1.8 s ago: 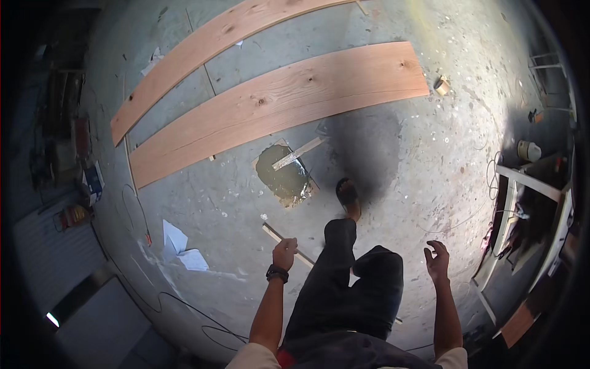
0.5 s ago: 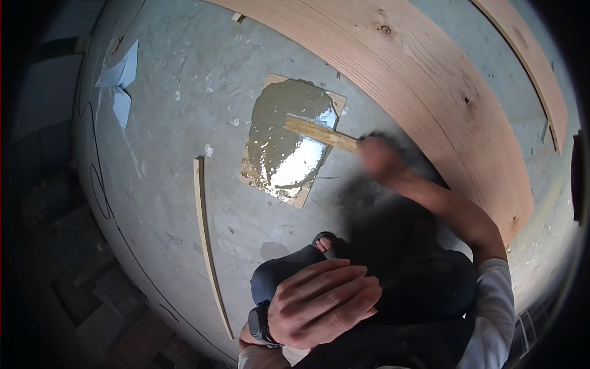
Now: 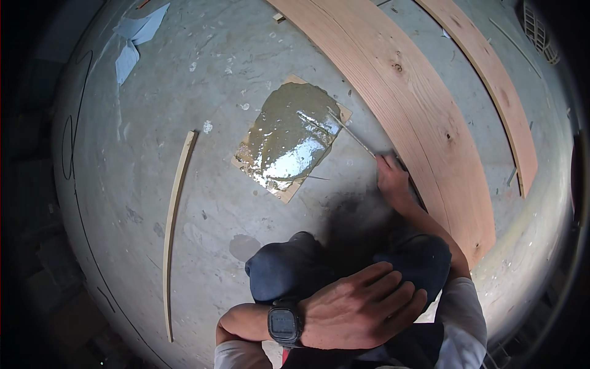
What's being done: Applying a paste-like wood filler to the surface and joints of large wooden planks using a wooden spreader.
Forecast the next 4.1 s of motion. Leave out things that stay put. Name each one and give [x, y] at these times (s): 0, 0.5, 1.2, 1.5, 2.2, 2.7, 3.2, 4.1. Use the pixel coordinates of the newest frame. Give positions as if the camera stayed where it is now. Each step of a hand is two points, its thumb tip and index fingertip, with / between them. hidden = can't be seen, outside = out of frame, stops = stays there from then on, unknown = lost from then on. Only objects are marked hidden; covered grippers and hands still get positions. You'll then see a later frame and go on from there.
flat wooden spreader stick: [358, 140] [328, 170] [405, 139] [477, 150] [472, 159] [474, 158] [474, 173] [419, 103]
left hand: [394, 315]/[416, 291] [384, 325]/[408, 300] [389, 326]/[418, 303] [402, 310]/[420, 290] [411, 309]/[429, 288] [412, 305]/[429, 284] [408, 302]/[427, 280] [394, 298]/[415, 277]
right hand: [378, 167]/[377, 158] [347, 184]/[338, 184] [433, 166]/[432, 150] [486, 178]/[488, 172] [484, 183]/[485, 174] [486, 186]/[485, 177] [463, 204]/[471, 199] [422, 135]/[427, 121]

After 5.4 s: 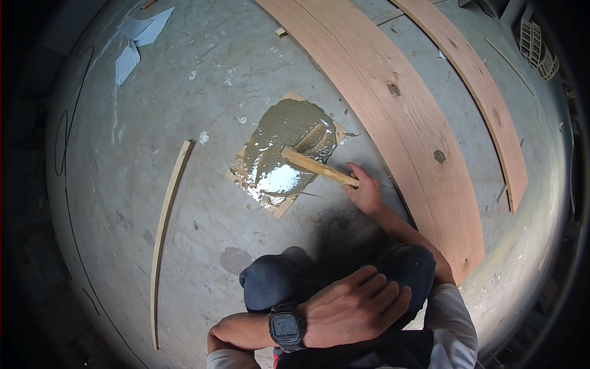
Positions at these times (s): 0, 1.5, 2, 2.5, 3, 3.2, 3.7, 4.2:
flat wooden spreader stick: [324, 171] [409, 102] [410, 115] [399, 118] [336, 150] [319, 186] [310, 176] [399, 118]
left hand: [381, 313]/[402, 291] [379, 302]/[391, 281] [383, 295]/[400, 276] [380, 302]/[392, 280] [380, 305]/[397, 288] [373, 306]/[391, 287] [374, 309]/[394, 290] [371, 302]/[385, 280]
right hand: [343, 183]/[342, 171] [414, 127]/[416, 114] [418, 147]/[419, 131] [402, 150]/[407, 136] [354, 173]/[350, 165] [332, 195]/[328, 195] [340, 192]/[336, 183] [398, 143]/[399, 137]

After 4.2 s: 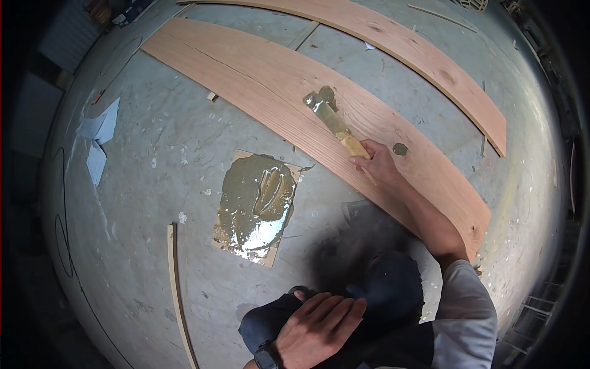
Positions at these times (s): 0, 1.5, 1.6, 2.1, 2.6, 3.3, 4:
flat wooden spreader stick: [343, 134] [324, 105] [326, 115] [292, 228] [340, 120] [316, 201] [297, 220]
left hand: [355, 325]/[360, 303] [348, 313]/[353, 291] [347, 316]/[352, 294] [351, 325]/[360, 305] [355, 330]/[361, 308] [351, 331]/[356, 312] [344, 340]/[357, 323]
right hand: [351, 159]/[351, 151] [340, 126]/[337, 115] [344, 141]/[340, 129] [312, 230]/[307, 232] [357, 147]/[357, 137] [336, 215]/[333, 214] [319, 225]/[315, 209]

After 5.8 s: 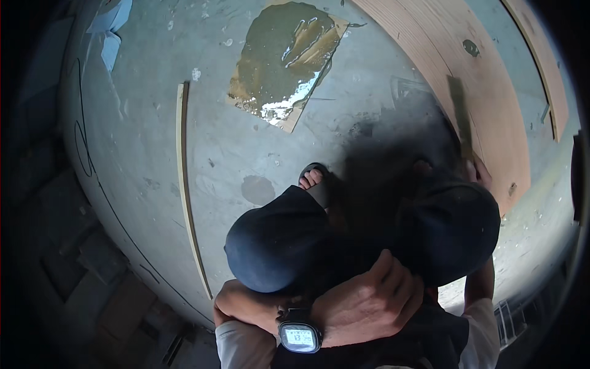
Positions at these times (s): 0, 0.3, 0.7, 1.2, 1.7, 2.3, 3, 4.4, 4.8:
flat wooden spreader stick: [464, 127] [360, 35] [333, 58] [311, 72] [339, 76] [499, 196] [496, 206] [396, 91] [346, 89]
left hand: [394, 299]/[416, 274] [364, 300]/[381, 274] [359, 295]/[380, 266] [360, 292]/[384, 262] [362, 292]/[392, 266] [425, 273]/[453, 259] [451, 254]/[477, 239] [229, 153]/[215, 128] [287, 140]/[290, 135]
right hand: [472, 173]/[471, 161] [386, 58]/[383, 49] [358, 73]/[352, 71] [341, 85]/[335, 80] [360, 86]/[358, 68] [483, 208]/[487, 207] [485, 221]/[489, 220] [426, 116]/[420, 105] [374, 111]/[372, 106]

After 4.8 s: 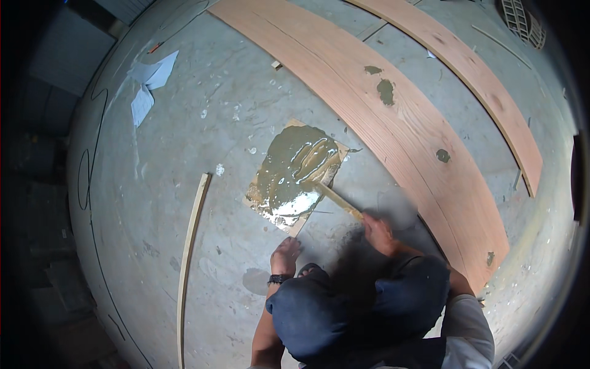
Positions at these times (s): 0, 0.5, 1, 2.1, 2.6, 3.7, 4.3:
flat wooden spreader stick: [342, 203] [315, 208] [426, 175] [449, 208] [442, 191] [422, 207] [421, 191]
left hand: [289, 242]/[292, 238] [299, 258]/[303, 254] [315, 261]/[314, 255] [319, 241]/[317, 228] [311, 212]/[312, 198] [348, 46]/[346, 11] [295, 8]/outside
right hand: [363, 220]/[362, 216] [336, 223]/[328, 220] [431, 210]/[431, 195] [463, 227]/[461, 215] [462, 213]/[458, 204] [421, 224]/[418, 219] [420, 226]/[425, 218]

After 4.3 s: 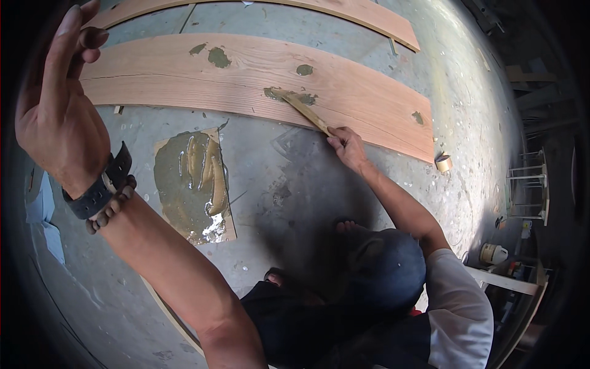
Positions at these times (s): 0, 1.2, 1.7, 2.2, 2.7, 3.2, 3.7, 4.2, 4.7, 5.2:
flat wooden spreader stick: [307, 113] [248, 159] [253, 227] [332, 154] [360, 150] [333, 138] [364, 146] [341, 153] [357, 140] [344, 128]
right hand: [330, 140]/[330, 131] [273, 174]/[268, 168] [263, 219]/[263, 227] [352, 168]/[342, 169] [370, 158]/[364, 163] [338, 162]/[339, 154] [372, 170]/[376, 162] [343, 162]/[338, 162] [361, 166]/[366, 152] [360, 152]/[359, 139]

